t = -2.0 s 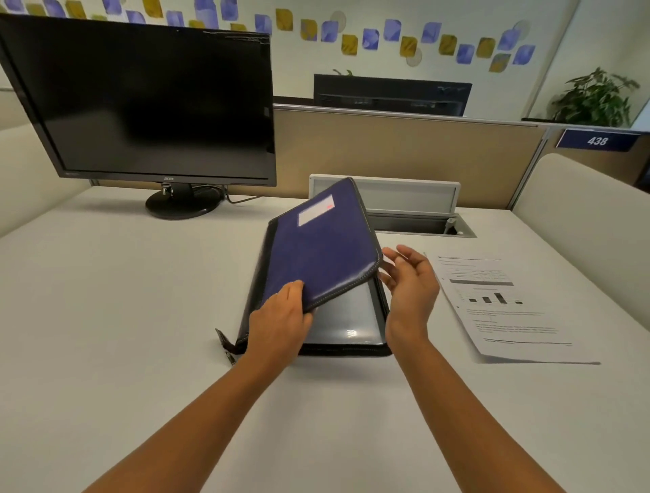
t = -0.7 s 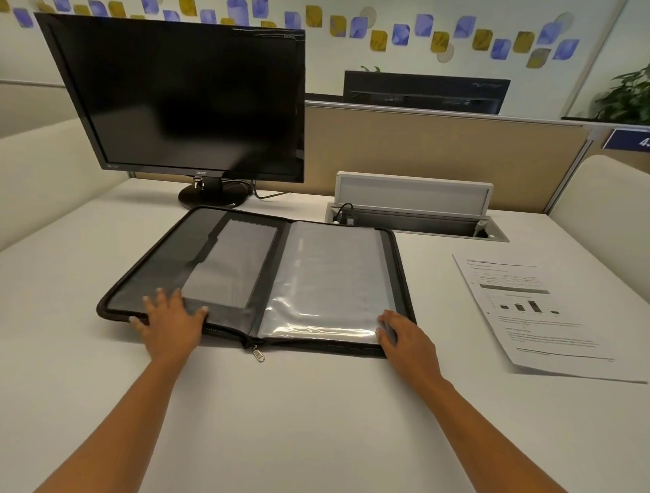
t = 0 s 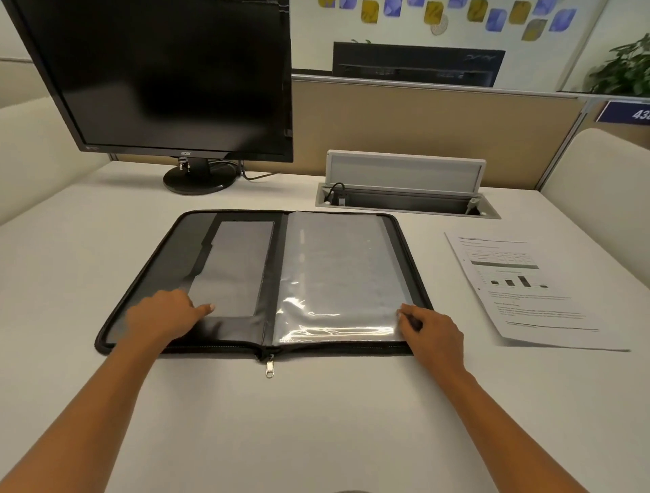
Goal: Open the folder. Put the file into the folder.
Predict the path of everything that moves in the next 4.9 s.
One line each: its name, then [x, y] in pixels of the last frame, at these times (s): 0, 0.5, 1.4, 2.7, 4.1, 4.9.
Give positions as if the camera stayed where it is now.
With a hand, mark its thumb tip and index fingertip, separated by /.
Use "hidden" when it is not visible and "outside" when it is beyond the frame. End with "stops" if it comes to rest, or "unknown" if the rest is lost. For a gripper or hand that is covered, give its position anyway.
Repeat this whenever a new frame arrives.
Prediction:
blue and black zippered folder: [272, 281] [287, 304] stops
printed white paper document: [519, 285] [519, 285] [521, 283] [392, 267] [369, 214] [385, 221]
left hand: [212, 301]/[186, 317] [234, 301]/[200, 313] [326, 304]/[314, 276] [336, 270]/[337, 272] [322, 235]/[326, 220] [335, 289]/[326, 258]
right hand: [401, 313]/[401, 305] [433, 330]/[437, 353] [469, 312]/[476, 294] [373, 284]/[366, 265] [408, 222]/[406, 216] [411, 246]/[414, 245]

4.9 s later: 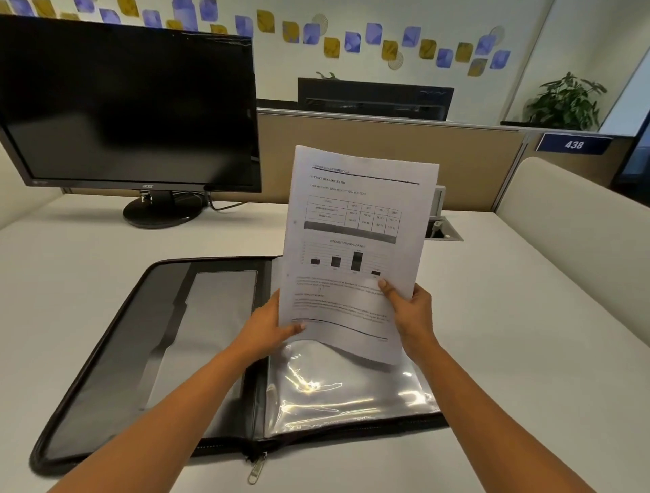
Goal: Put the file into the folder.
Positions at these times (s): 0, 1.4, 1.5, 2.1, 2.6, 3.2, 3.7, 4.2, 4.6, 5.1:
printed white paper document: [352, 254] [341, 200] [341, 201] [344, 194] [333, 183] [330, 215] [328, 224] [326, 226] [329, 228] [324, 232]
left hand: [307, 323]/[297, 291] [322, 303]/[315, 285] [321, 299]/[317, 286] [321, 290]/[317, 276] [319, 281]/[324, 279] [308, 283]/[312, 273] [279, 275]/[282, 273] [292, 281]/[290, 270] [287, 283]/[288, 278] [274, 278]/[275, 276]
right hand: [379, 277]/[383, 275] [353, 223]/[358, 222] [352, 223]/[357, 222] [350, 216]/[353, 214] [340, 207]/[344, 205] [350, 225]/[354, 225] [348, 231]/[353, 231] [346, 232]/[350, 231] [348, 237]/[351, 238] [343, 240]/[347, 238]

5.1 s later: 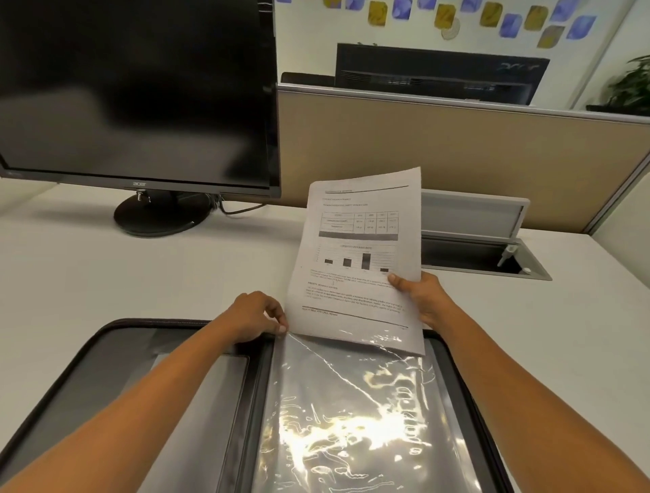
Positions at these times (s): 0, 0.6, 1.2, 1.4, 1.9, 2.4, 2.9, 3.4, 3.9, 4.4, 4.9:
printed white paper document: [359, 261] [361, 262] [359, 254] [356, 249] [348, 264] [349, 280] [348, 294] [354, 332] [355, 364] [352, 371] [356, 412]
left hand: [286, 330]/[286, 327] [304, 341]/[300, 336] [309, 337]/[308, 334] [304, 337]/[309, 326] [300, 319]/[296, 314] [294, 293]/[296, 287] [299, 285]/[303, 289] [292, 317]/[291, 315] [294, 300]/[296, 295] [297, 277]/[302, 273] [299, 300]/[307, 298]
right hand: [385, 276]/[390, 273] [386, 276]/[389, 272] [385, 270]/[389, 266] [384, 263]/[390, 259] [376, 278]/[381, 273] [378, 282]/[378, 279] [391, 283]/[384, 283] [403, 274]/[399, 280] [402, 281]/[403, 283] [396, 274]/[390, 275] [361, 302]/[365, 301]

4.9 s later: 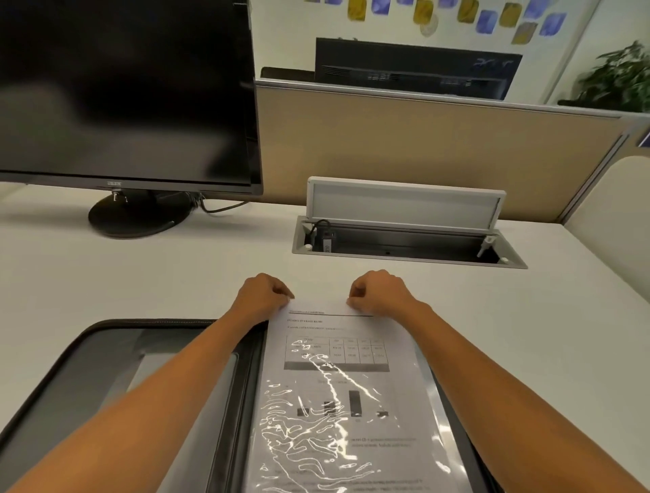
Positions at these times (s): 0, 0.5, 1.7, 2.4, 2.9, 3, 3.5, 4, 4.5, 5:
blue and black zippered folder: [237, 423] [237, 423] [237, 423] [237, 423] [244, 432] [242, 432] [250, 412] [259, 371] [262, 365] [265, 352]
printed white paper document: [343, 405] [349, 438] outside outside outside outside [348, 457] [346, 402] [350, 411] [350, 411]
left hand: [284, 296]/[292, 294] [363, 414]/[340, 350] [372, 425]/[322, 342] [332, 421]/[305, 366] outside/[220, 421] outside/[220, 427] [241, 454]/[229, 396] [252, 389]/[242, 347] [135, 427]/[86, 400] [47, 457]/outside
right hand: [346, 296]/[350, 295] [325, 312]/[331, 313] [324, 335]/[338, 334] [356, 397]/[358, 363] [404, 475]/[413, 419] [405, 478]/[415, 422] [399, 441]/[409, 395] [394, 385]/[418, 355] [445, 430]/[449, 409] outside/[483, 471]

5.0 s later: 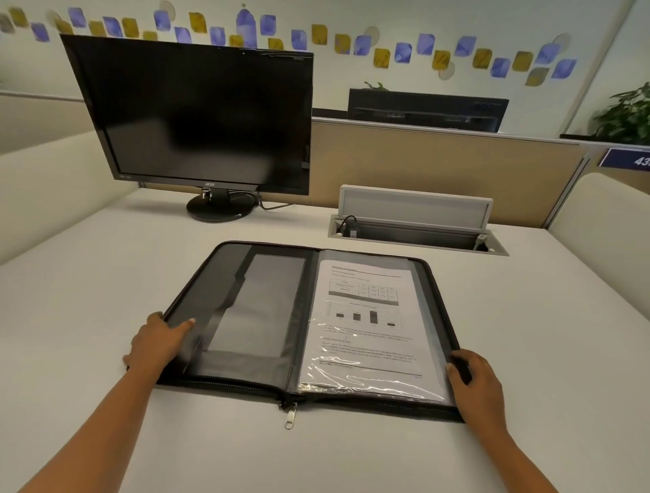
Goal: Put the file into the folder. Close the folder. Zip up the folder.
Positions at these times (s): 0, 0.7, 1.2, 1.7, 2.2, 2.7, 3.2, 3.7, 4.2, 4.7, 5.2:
blue and black zippered folder: [303, 315] [306, 318] [359, 323] [388, 316] [384, 319] [383, 299] stops
left hand: [194, 322]/[158, 318] [209, 226]/[182, 227] [334, 242]/[345, 237] [321, 369]/[332, 348] [293, 400]/[306, 367] [297, 367]/[296, 374] [295, 372]/[297, 369] [295, 377]/[296, 372] [294, 371]/[292, 372] [289, 364]/[287, 369] [283, 359]/[280, 364]
right hand: [450, 368]/[453, 355] [451, 363]/[450, 352] [409, 305]/[399, 280] [461, 360]/[460, 361] [397, 399]/[409, 361] [395, 367]/[408, 332] [318, 384]/[318, 380] [299, 374]/[305, 376] [304, 366]/[309, 377] [333, 357]/[334, 377] [379, 363]/[381, 387]

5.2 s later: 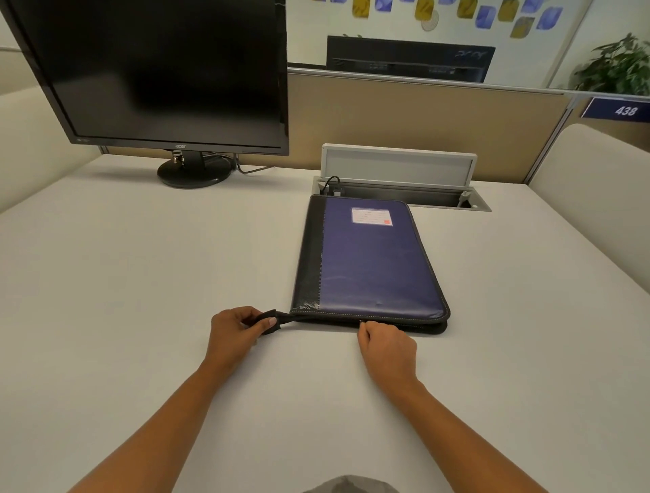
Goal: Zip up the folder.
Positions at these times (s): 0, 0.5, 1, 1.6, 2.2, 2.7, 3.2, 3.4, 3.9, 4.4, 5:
blue and black zippered folder: [366, 258] [364, 257] [360, 259] [355, 259] [348, 260] [340, 265] stops
left hand: [272, 319]/[269, 325] [269, 317]/[266, 323] [259, 311]/[256, 310] [383, 326]/[384, 289] [366, 322]/[374, 293] [327, 349]/[339, 319] [362, 339]/[354, 299] [378, 342]/[367, 298] [378, 340]/[369, 303] [378, 331]/[368, 307] [383, 348]/[364, 319]
right hand: [367, 318]/[370, 339] [427, 329]/[431, 354] [431, 330]/[441, 355] [415, 333]/[417, 352] [387, 341]/[392, 360] [397, 339]/[408, 358] [397, 337]/[404, 347] [399, 335]/[395, 335] [400, 327]/[398, 329] [404, 319]/[403, 325] [402, 321]/[398, 318]

